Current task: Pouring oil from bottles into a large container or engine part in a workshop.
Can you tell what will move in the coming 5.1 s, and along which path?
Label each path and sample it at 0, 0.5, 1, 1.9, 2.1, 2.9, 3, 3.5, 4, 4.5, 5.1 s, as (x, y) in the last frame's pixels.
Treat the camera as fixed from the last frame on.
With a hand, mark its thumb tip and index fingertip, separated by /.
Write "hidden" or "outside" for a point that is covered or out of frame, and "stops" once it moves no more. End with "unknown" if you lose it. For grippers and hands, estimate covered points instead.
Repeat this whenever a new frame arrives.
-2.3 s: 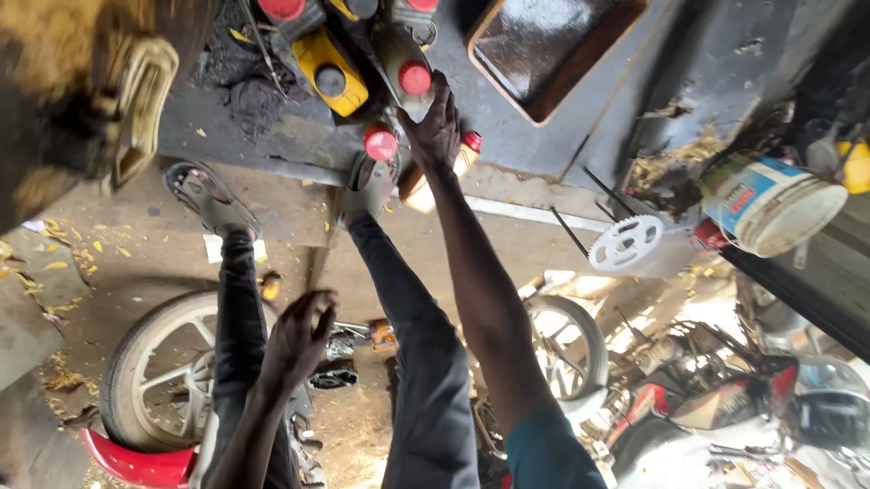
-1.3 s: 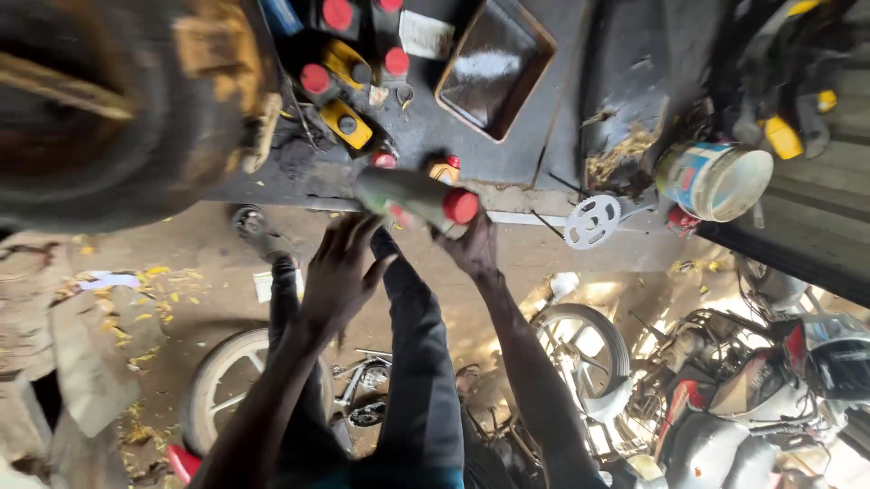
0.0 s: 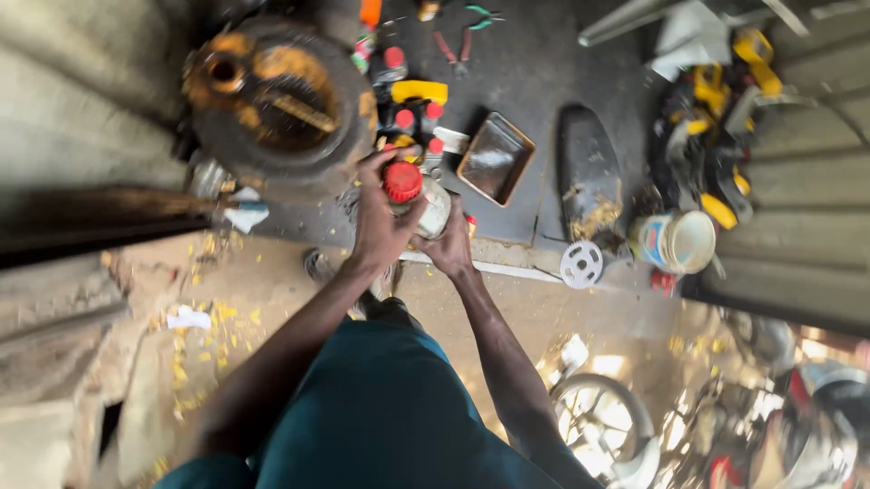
grey plastic oil bottle: (426, 211) (415, 210) (407, 215) (358, 196) (358, 196) (359, 113) (357, 107) (352, 100) (350, 92) (346, 90) (343, 87)
red bottle cap: (401, 181) (383, 194) (372, 206) (304, 185) (281, 180) (315, 226) (318, 230) (332, 211) (337, 204) stops
left hand: (426, 200)/(399, 153) (405, 201)/(371, 182) (391, 200)/(361, 205) (325, 176)/(294, 179) (297, 168)/(275, 181) (328, 224)/(306, 220) (334, 229)/(312, 225) (341, 220)/(318, 200) stops
right hand: (403, 231)/(436, 188) (410, 234)/(432, 189) (408, 236)/(423, 200) (367, 214)/(379, 181) (372, 216)/(386, 183) (366, 141)/(382, 90) (369, 136)/(383, 80) (371, 127)/(375, 69) (367, 120)/(371, 57) (363, 118)/(367, 58) (359, 114)/(359, 53)

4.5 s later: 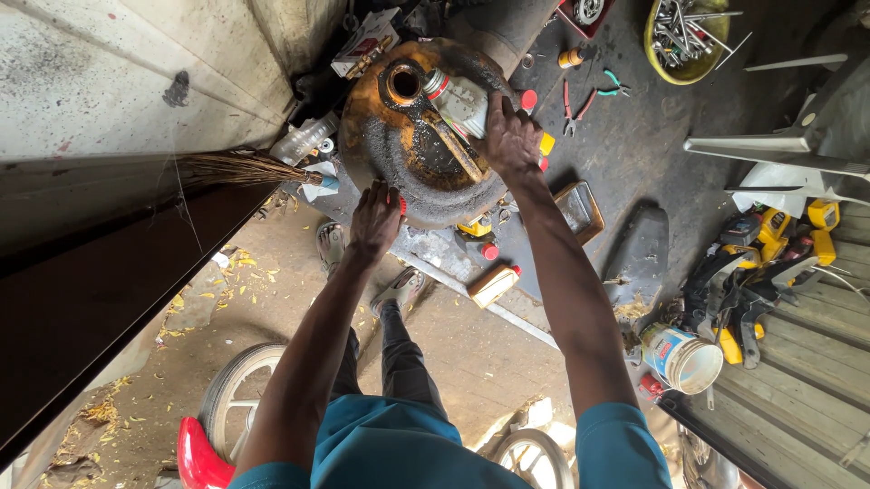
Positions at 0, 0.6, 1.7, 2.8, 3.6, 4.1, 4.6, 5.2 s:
right hand: (469, 141)/(503, 88) (468, 135)/(499, 80) (469, 136)/(495, 78) (477, 138)/(503, 77) (481, 134)/(499, 74) stops

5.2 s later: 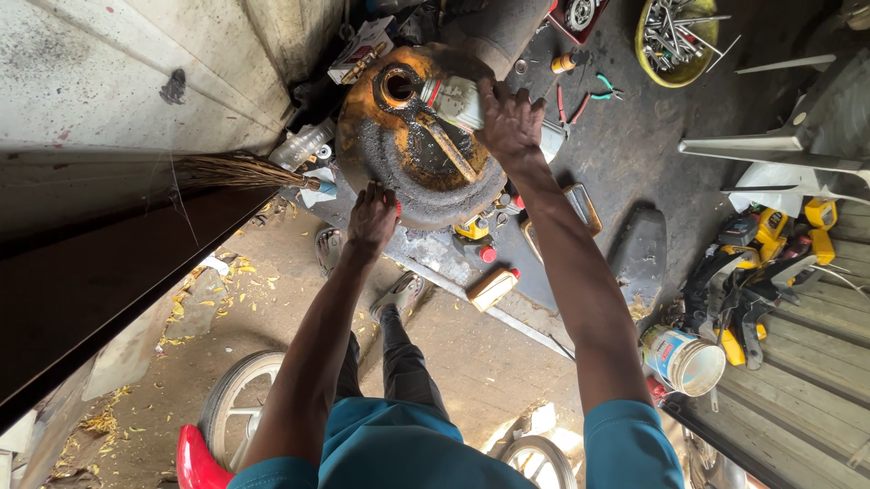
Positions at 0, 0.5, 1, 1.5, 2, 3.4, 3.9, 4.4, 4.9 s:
grey plastic oil bottle: (470, 106) (467, 106) (466, 105) (469, 101) (470, 95) (473, 92) stops
right hand: (470, 133)/(489, 75) (468, 130)/(482, 74) (482, 104)/(473, 76) (469, 99)/(448, 57) (461, 94)/(437, 50) (448, 108)/(418, 58) (445, 110)/(412, 61) (444, 112)/(408, 57) (440, 111)/(409, 55)

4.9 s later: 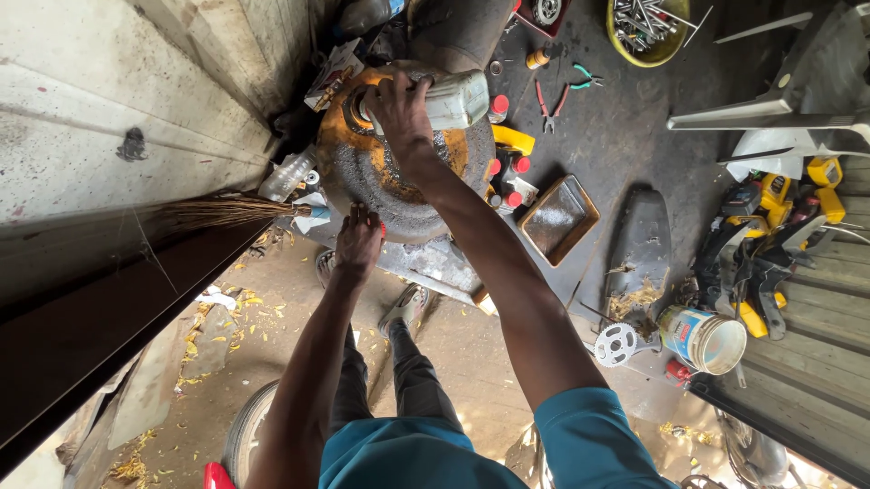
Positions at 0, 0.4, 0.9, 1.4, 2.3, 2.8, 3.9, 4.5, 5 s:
left hand: (383, 239)/(368, 209) (383, 239)/(369, 210) (382, 237)/(369, 210) (381, 236)/(368, 209) (380, 234)/(368, 212) (373, 227)/(367, 211) (372, 228)/(365, 211) (367, 232)/(364, 213) (377, 239)/(369, 217)

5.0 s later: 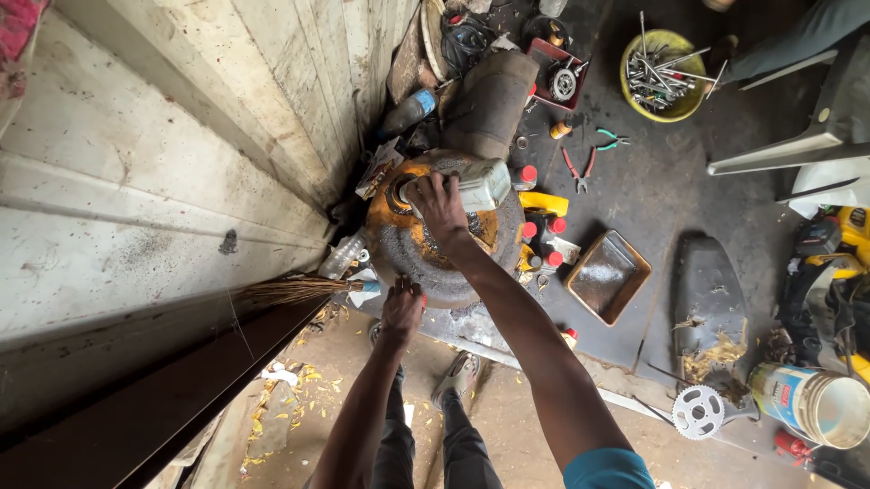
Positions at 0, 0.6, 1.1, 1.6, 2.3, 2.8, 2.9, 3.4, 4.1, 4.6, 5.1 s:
grey plastic oil bottle: (472, 187) (474, 193) (475, 190) (475, 189) (470, 193) (470, 187) (467, 184) (446, 168) (446, 164) (448, 170) (454, 177)
right hand: (438, 212)/(409, 181) (442, 214)/(412, 184) (437, 215)/(413, 183) (442, 223)/(412, 182) (433, 207)/(408, 179) (437, 207)/(407, 179) (434, 210)/(402, 179) (432, 203)/(388, 185) (427, 201)/(391, 182) (412, 204)/(393, 176) (419, 207)/(396, 176)

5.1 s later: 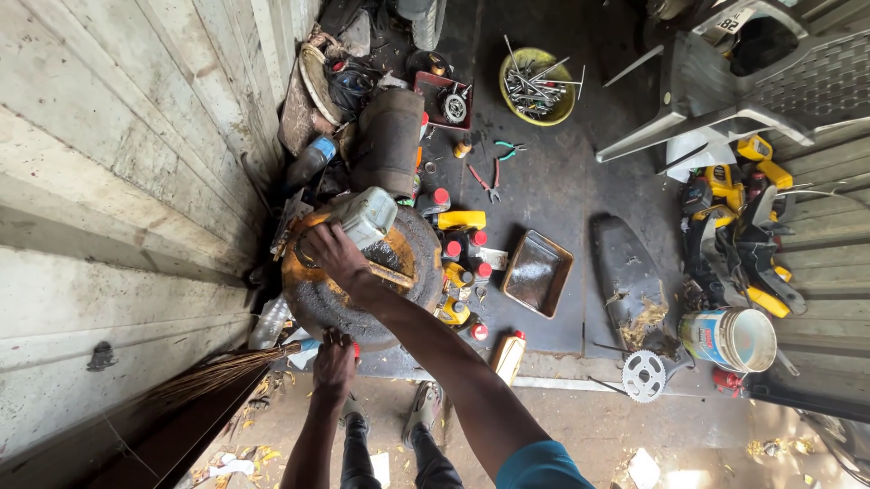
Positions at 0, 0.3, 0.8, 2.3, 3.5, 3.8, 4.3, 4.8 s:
grey plastic oil bottle: (362, 220) (358, 220) (359, 220) (370, 222) (345, 206) (340, 207) (348, 202) (356, 202)
right hand: (335, 258)/(304, 235) (336, 257)/(302, 235) (340, 254)/(306, 235) (341, 254)/(308, 232) (354, 247)/(302, 244) (307, 309)/(272, 282) (343, 249)/(298, 244) (337, 242)/(297, 236)

